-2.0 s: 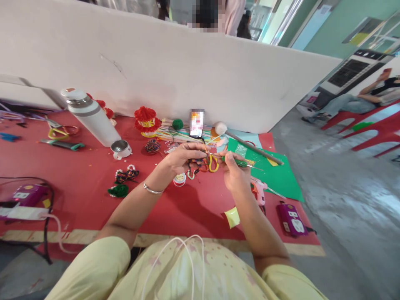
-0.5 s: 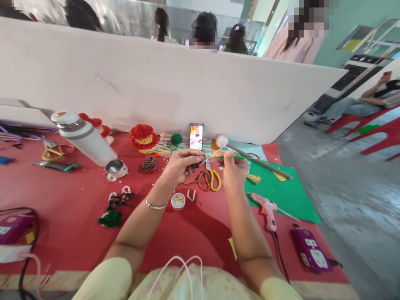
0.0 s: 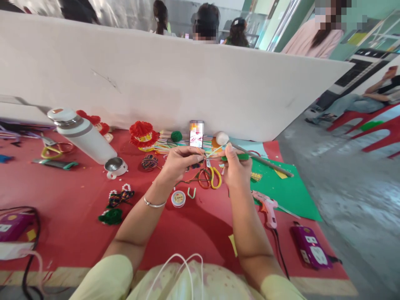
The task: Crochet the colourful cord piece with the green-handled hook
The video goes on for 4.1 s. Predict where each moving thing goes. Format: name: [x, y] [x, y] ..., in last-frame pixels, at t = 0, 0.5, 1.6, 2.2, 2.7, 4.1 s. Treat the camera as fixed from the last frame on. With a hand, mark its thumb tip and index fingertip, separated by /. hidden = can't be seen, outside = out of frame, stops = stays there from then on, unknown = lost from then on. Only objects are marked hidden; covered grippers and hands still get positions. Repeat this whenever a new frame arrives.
green-handled crochet hook: [238, 157] [226, 154] [223, 159] [227, 154] [228, 154] [220, 170]
left hand: [205, 157]/[203, 153] [207, 154]/[203, 150] [203, 158]/[202, 151] [199, 163]/[201, 157] [197, 161]/[200, 156] [201, 161]/[202, 149]
right hand: [227, 142]/[220, 153] [222, 141]/[215, 149] [219, 156]/[211, 152] [217, 155]/[211, 157] [210, 159]/[204, 161] [209, 165]/[203, 159]

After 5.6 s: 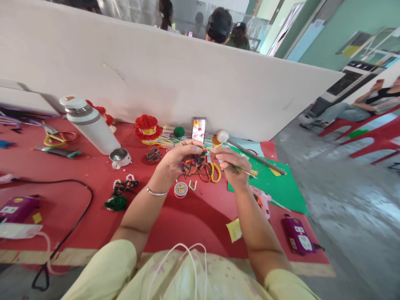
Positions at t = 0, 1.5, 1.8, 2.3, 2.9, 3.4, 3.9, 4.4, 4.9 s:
green-handled crochet hook: [236, 167] [289, 198] [245, 173] [231, 171] [242, 178] [247, 181] [242, 178] [250, 172] [255, 177]
colourful cord crochet piece: [193, 163] [227, 179] [217, 174] [206, 171] [201, 172] [202, 174] [199, 174] [200, 181] [201, 179]
left hand: [202, 151]/[202, 148] [250, 182]/[251, 155] [226, 165]/[222, 145] [214, 158]/[211, 150] [211, 162]/[211, 154] [214, 164]/[213, 155] [210, 164]/[210, 156] [210, 173]/[217, 167] [211, 172]/[215, 164]
right hand: [219, 166]/[215, 158] [264, 195]/[261, 179] [234, 168]/[229, 160] [218, 168]/[216, 160] [225, 177]/[218, 170] [227, 180]/[221, 174] [221, 183]/[217, 178] [240, 172]/[232, 172] [240, 175]/[231, 174]

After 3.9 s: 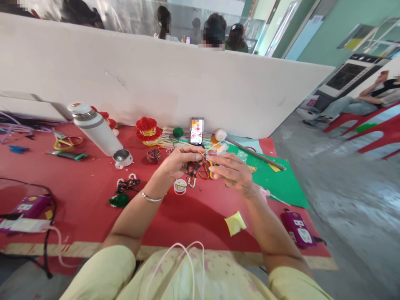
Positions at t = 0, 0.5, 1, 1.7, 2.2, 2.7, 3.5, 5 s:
green-handled crochet hook: [233, 169] [239, 163] [243, 167] [230, 173] [230, 153] [232, 151] [229, 168] [224, 167]
colourful cord crochet piece: [194, 168] [194, 175] [196, 173] [207, 170] [200, 169] [200, 165] [197, 163] [202, 165]
left hand: [203, 158]/[204, 151] [204, 167]/[210, 161] [204, 165]/[209, 159] [214, 158]/[213, 149] [209, 164]/[211, 155] [206, 160]/[208, 153] [204, 158]/[205, 151] [209, 164]/[210, 153]
right hand: [214, 175]/[208, 170] [230, 164]/[222, 164] [229, 166]/[222, 166] [217, 164]/[216, 158] [226, 153]/[219, 156] [219, 155]/[212, 154] [211, 168]/[205, 161] [217, 164]/[212, 157]

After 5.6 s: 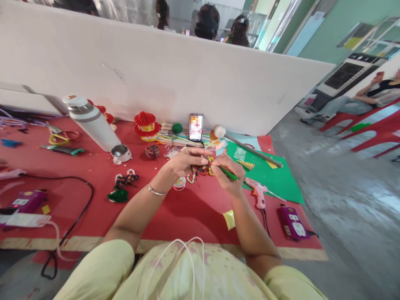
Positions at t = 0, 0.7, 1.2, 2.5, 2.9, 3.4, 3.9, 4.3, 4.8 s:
green-handled crochet hook: [227, 173] [231, 167] [229, 168] [240, 173] [248, 169] [223, 174] [241, 173] [238, 169] [225, 176]
colourful cord crochet piece: [200, 168] [202, 165] [206, 167] [199, 168] [196, 171] [205, 165] [195, 168] [205, 160] [207, 159]
left hand: [209, 161]/[211, 154] [211, 160]/[213, 151] [212, 156]/[212, 147] [211, 160]/[212, 150] [211, 166]/[216, 158] [214, 154]/[212, 146] [207, 161]/[209, 156] [215, 161]/[214, 156] [218, 160]/[217, 153]
right hand: [212, 167]/[211, 164] [217, 163]/[214, 159] [215, 163]/[215, 157] [222, 171]/[217, 166] [231, 171]/[224, 169] [213, 166]/[213, 159] [223, 171]/[219, 166] [228, 166]/[222, 160] [213, 166]/[212, 159]

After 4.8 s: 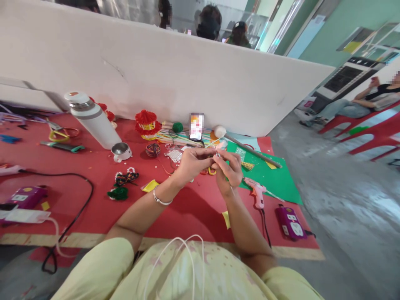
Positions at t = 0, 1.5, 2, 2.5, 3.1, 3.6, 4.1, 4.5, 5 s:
green-handled crochet hook: [224, 175] [238, 156] [221, 179] [240, 160] [237, 169] [230, 176] [232, 164] [238, 166] [240, 169]
colourful cord crochet piece: [208, 157] [202, 160] [203, 167] [202, 174] [203, 158] [209, 165] [210, 163] [204, 165] [205, 159]
left hand: [218, 159]/[217, 152] [210, 162]/[215, 160] [211, 156]/[211, 152] [206, 170]/[212, 167] [211, 160]/[214, 149] [218, 161]/[214, 142] [215, 155]/[212, 137] [212, 160]/[213, 146] [214, 157]/[212, 141]
right hand: [213, 165]/[212, 158] [223, 158]/[218, 160] [209, 169]/[207, 163] [221, 161]/[217, 166] [222, 166]/[221, 159] [215, 167]/[215, 161] [222, 160]/[218, 155] [224, 166]/[219, 162] [224, 167]/[218, 162]

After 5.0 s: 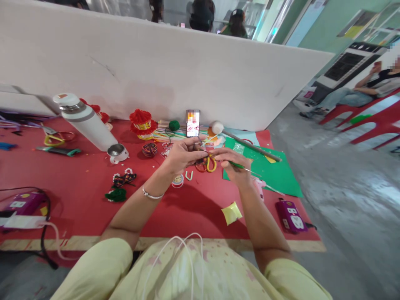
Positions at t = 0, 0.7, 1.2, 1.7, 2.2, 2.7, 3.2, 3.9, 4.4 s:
green-handled crochet hook: [236, 165] [230, 176] [233, 164] [227, 161] [233, 156] [235, 155] [234, 159] [220, 166] [231, 152]
colourful cord crochet piece: [201, 157] [207, 164] [205, 162] [204, 158] [197, 161] [196, 164] [192, 162] [200, 153] [194, 160]
left hand: [209, 154]/[207, 138] [211, 155]/[210, 138] [212, 153]/[206, 132] [206, 148]/[208, 133] [203, 153]/[205, 137] [203, 158]/[209, 143] [199, 158]/[208, 143] [209, 152]/[205, 139] [202, 154]/[205, 143]
right hand: [220, 165]/[214, 159] [210, 163]/[214, 160] [213, 158]/[212, 155] [210, 154]/[210, 150] [215, 155]/[211, 154] [220, 156]/[214, 158] [216, 159]/[210, 161] [208, 155]/[208, 150] [219, 151]/[215, 149]

